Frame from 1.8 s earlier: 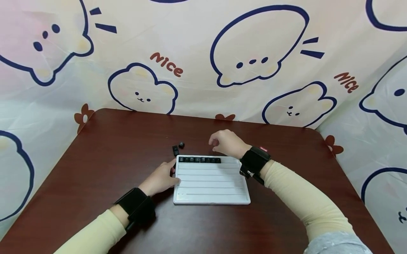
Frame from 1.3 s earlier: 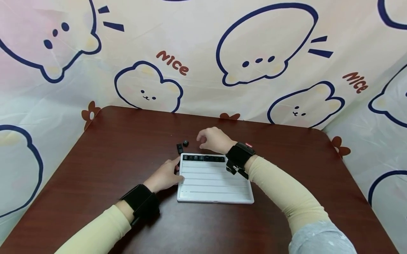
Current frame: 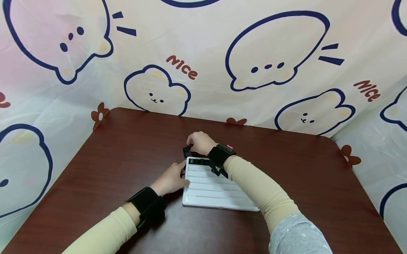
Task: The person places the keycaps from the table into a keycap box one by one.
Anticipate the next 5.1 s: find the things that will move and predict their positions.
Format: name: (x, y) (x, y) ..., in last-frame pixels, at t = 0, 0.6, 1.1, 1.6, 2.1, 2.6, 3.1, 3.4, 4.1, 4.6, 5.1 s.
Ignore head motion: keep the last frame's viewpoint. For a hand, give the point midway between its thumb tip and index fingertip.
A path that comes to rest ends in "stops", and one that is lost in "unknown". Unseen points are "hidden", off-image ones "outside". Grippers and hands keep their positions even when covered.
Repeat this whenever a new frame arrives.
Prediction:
black keycap: (190, 146) (197, 146) (209, 148) (225, 154) (236, 162) stops
right hand: (196, 148) (202, 147) (213, 150) (230, 156) (241, 164) (241, 167) (241, 167) (241, 167) (241, 166) (242, 167) (241, 162)

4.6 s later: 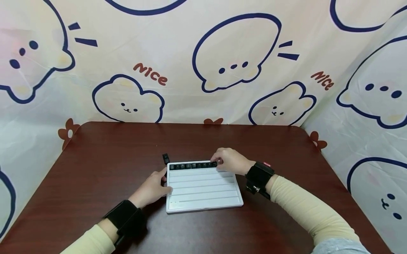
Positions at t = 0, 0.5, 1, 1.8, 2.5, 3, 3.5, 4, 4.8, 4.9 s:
black keycap: (165, 156) (165, 156) (165, 156) (165, 156) (165, 155) (165, 154) (172, 148) (194, 147) (220, 157) (222, 158)
right hand: (221, 166) (219, 160) (190, 152) (170, 155) (169, 154) (171, 154) (177, 150) (200, 148) (226, 158) (228, 160)

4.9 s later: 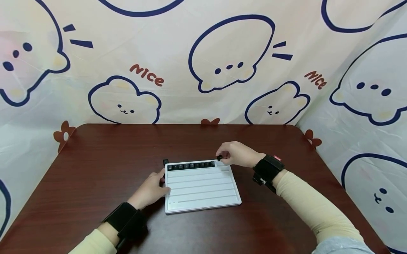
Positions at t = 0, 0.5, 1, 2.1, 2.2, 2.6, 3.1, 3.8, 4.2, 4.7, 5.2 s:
right hand: (225, 159) (224, 164) (223, 164) (225, 150) (223, 149) (210, 149) (185, 152) (169, 162) (169, 161) stops

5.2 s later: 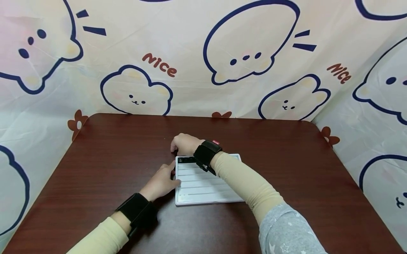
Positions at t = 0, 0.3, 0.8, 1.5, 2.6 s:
black keycap: (175, 152) (177, 150) (190, 146) (221, 147) (234, 158)
right hand: (181, 153) (183, 151) (195, 148) (225, 150) (239, 161)

